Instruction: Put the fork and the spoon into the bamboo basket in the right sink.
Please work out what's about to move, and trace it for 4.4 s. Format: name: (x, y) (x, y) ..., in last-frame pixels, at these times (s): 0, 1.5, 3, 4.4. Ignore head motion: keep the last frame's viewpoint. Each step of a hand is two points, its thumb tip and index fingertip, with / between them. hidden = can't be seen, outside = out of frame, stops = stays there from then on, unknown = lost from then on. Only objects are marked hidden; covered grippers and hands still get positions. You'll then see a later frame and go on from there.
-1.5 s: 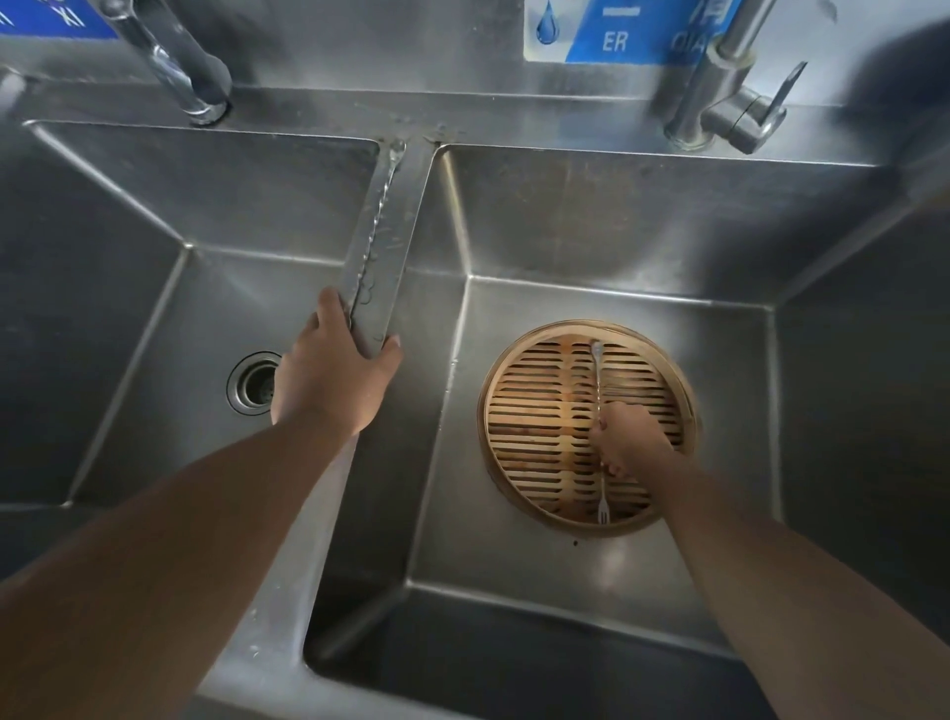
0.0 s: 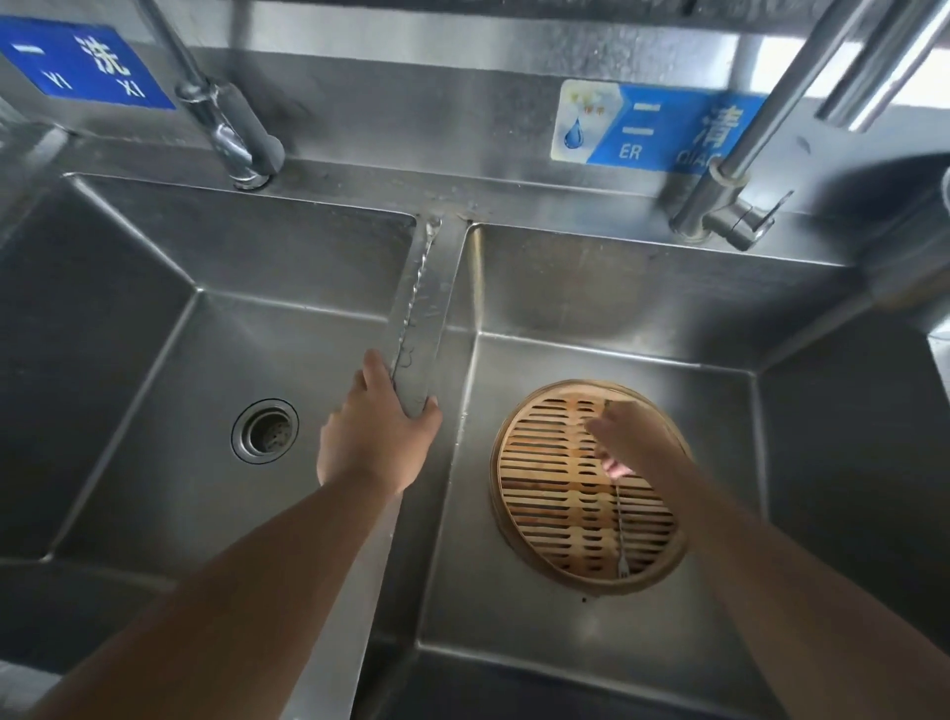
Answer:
twisted metal bar spoon with fork end: (413, 298) (541, 323) (561, 480) (555, 478)
left hand: (432, 394)/(385, 373) (430, 393)/(373, 353) (433, 395)/(391, 381) (435, 394)/(392, 380)
right hand: (593, 422)/(597, 442) (559, 308)/(543, 331) (564, 458)/(569, 468) (554, 457)/(553, 466)

